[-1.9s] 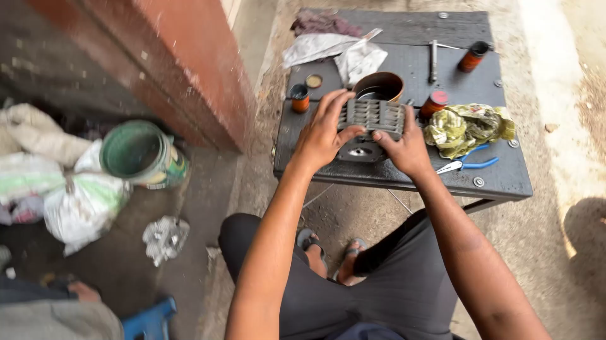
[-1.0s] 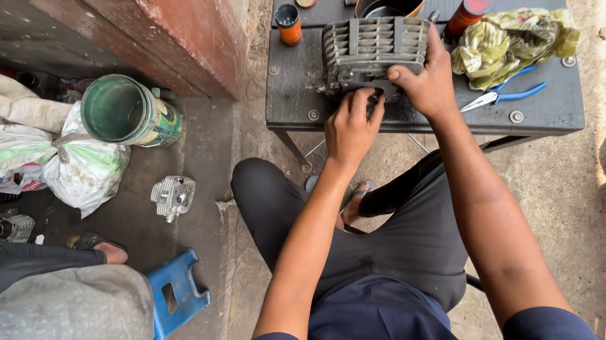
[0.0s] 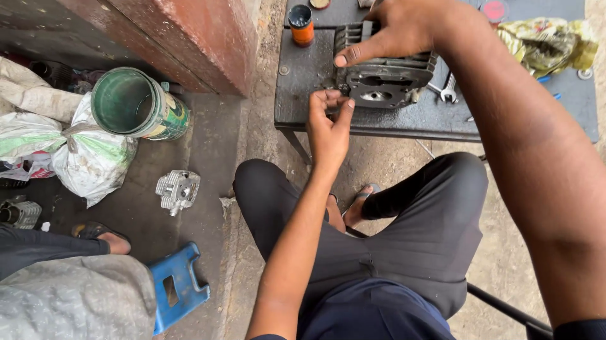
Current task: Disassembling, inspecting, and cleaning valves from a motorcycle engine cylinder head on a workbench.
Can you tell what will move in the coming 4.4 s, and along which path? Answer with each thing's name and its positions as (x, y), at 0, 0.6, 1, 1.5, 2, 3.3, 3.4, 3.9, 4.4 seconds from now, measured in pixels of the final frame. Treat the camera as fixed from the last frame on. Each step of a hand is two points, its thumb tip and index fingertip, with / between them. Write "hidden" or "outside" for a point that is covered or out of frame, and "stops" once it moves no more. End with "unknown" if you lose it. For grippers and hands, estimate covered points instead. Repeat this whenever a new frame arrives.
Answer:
engine valve with dark stem: (333, 102) hidden hidden hidden (311, 88) (437, 129) (461, 91) (464, 90) (459, 115)
engine valve with dark stem: hidden (349, 77) (394, 58) (390, 108) (278, 128) (515, 84) (527, 82) (514, 76) hidden
left hand: (351, 101)/(337, 94) (362, 100)/(337, 94) (366, 97)/(349, 97) (385, 115)/(381, 119) (317, 118)/(315, 116) (384, 181)/(375, 147) (379, 180)/(369, 147) (367, 174)/(366, 150) (372, 151)/(374, 134)
right hand: (342, 67)/(369, 20) (337, 63)/(356, 12) (334, 68)/(351, 27) (341, 67)/(358, 28) (351, 39)/(363, 0) (459, 119)/(458, 121) (481, 85)/(488, 87) (484, 78)/(498, 75) (476, 101)/(458, 101)

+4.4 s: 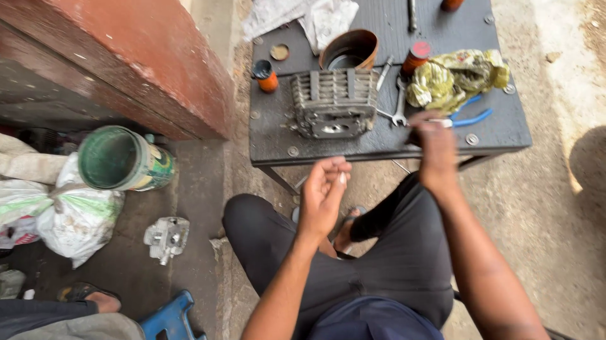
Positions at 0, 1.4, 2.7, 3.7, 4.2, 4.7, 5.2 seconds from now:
finned metal cylinder head: (333, 104) (331, 117) (328, 104) (304, 95) stops
engine valve with dark stem: (415, 138) hidden (396, 120) stops
left hand: (343, 177)/(343, 161) (302, 129)/(300, 126) (313, 125)/(271, 71) (181, 201)/(119, 202) (205, 231)/(158, 216) (190, 209)/(169, 196) (126, 148)/(53, 82)
right hand: (426, 125)/(412, 126) (354, 147)/(361, 115) (385, 103)/(398, 65) (423, 171)/(429, 156) (424, 169)/(429, 153) (450, 164)/(456, 148) (431, 150)/(436, 134)

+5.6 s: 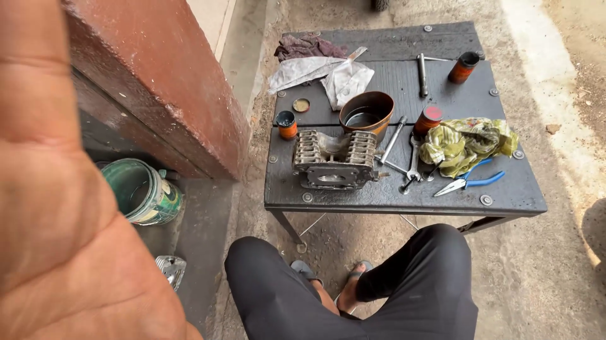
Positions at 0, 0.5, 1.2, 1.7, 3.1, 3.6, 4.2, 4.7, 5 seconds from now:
engine valve with dark stem: (408, 185) (408, 185) (413, 183) (413, 185) (409, 191) (421, 216) (419, 229) (421, 233) (421, 235)
small open orange paste can: (286, 125) (286, 125) (286, 125) (298, 126) (284, 150) (298, 147) stops
left hand: (273, 236)/(181, 83) (368, 185)/(347, 117) (276, 134)/(274, 120) (309, 134)/(287, 106) (298, 155)/(282, 141) (292, 181)/(281, 163) (380, 282)/(385, 217) (388, 291)/(391, 226) (389, 292)/(391, 229)
right hand: (491, 108)/(496, 79) (436, 170)/(444, 152) (413, 186)/(417, 179) (418, 186)/(420, 185) (411, 191)/(412, 187) (433, 215)/(434, 198) (431, 237)/(440, 215) (435, 244)/(447, 231) (436, 249)/(449, 238)

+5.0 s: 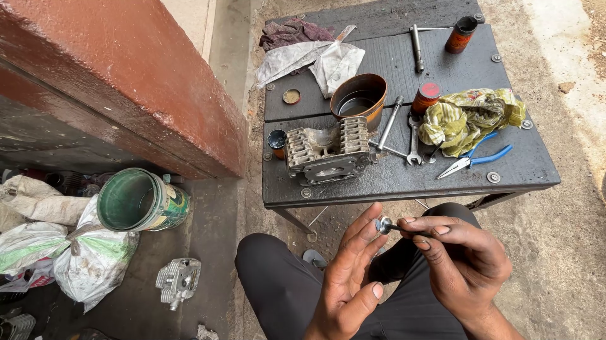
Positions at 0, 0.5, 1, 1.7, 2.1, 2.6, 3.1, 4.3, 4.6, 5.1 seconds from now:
engine valve with dark stem: (405, 229) (408, 232) (411, 235) (420, 240) (422, 242) (426, 244) (432, 246) (429, 234) (426, 183) (355, 97)
left hand: (378, 289)/(375, 224) (378, 289)/(379, 226) (380, 287)/(382, 231) (378, 283)/(385, 233) (378, 283)/(385, 236) (378, 284)/(387, 236) (383, 283)/(391, 240) (375, 269)/(393, 243) (358, 269)/(377, 245) (317, 286)/(320, 260)
right hand: (425, 240)/(437, 229) (424, 240)/(440, 233) (420, 242)/(445, 235) (420, 244)/(448, 233) (419, 246)/(450, 234) (423, 245)/(457, 236) (428, 241)/(468, 239) (422, 224)/(460, 226) (428, 160)/(459, 162) (353, 87)/(359, 79)

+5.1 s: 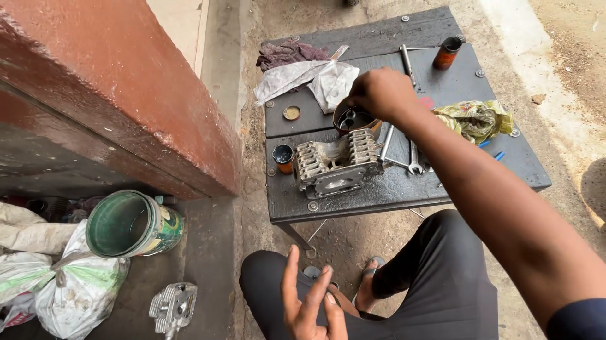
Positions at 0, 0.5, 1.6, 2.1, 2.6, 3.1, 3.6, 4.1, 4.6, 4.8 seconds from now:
finned metal cylinder head: (338, 163) (338, 163) (350, 157) (335, 151) (329, 151) (325, 153) (324, 154) (328, 161) stops
engine valve with dark stem: (351, 112) (360, 88) (397, 98) (392, 119) (354, 144) (334, 155) (330, 153) hidden hidden hidden
left hand: (326, 296)/(328, 268) (318, 290)/(317, 257) (348, 133)/(314, 104) (335, 101)/(311, 80) (317, 104)/(294, 91) (306, 107)/(285, 97) (307, 109)/(286, 95) (320, 138)/(292, 111) (314, 148)/(285, 122) (316, 149)/(286, 121)
right hand: (349, 103)/(355, 96) (368, 76)/(373, 76) (400, 121)/(418, 86) (386, 135)/(407, 102) (350, 144)/(365, 136) (332, 165)/(340, 159) (329, 180)/(336, 151) (446, 127)/(450, 116) (438, 141)/(449, 139) (424, 155)/(431, 143)

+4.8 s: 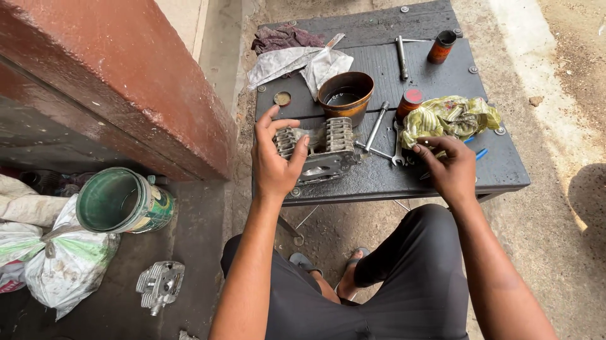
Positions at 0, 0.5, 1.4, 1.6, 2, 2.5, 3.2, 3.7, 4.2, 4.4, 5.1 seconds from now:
engine valve with dark stem: (417, 155) (411, 142) (377, 142) (380, 142) (387, 146) (397, 147) (394, 150) (398, 150) (402, 151) stops
left hand: (305, 137)/(276, 107) (306, 148)/(299, 118) (344, 203)/(341, 150) (342, 201)/(345, 148) (340, 198)/(351, 152) (331, 190)/(360, 163) (349, 215)/(355, 171) (344, 210)/(347, 161) (334, 203)/(353, 176) (349, 200)/(368, 160) (343, 191)/(359, 155)
right hand: (414, 151)/(422, 139) (429, 128)/(429, 115) (400, 134)/(403, 119) (402, 137)/(405, 128) (406, 142)/(412, 133) (409, 143)/(417, 137) (409, 143)/(419, 139) (416, 143)/(426, 138) (422, 141)/(429, 137) stops

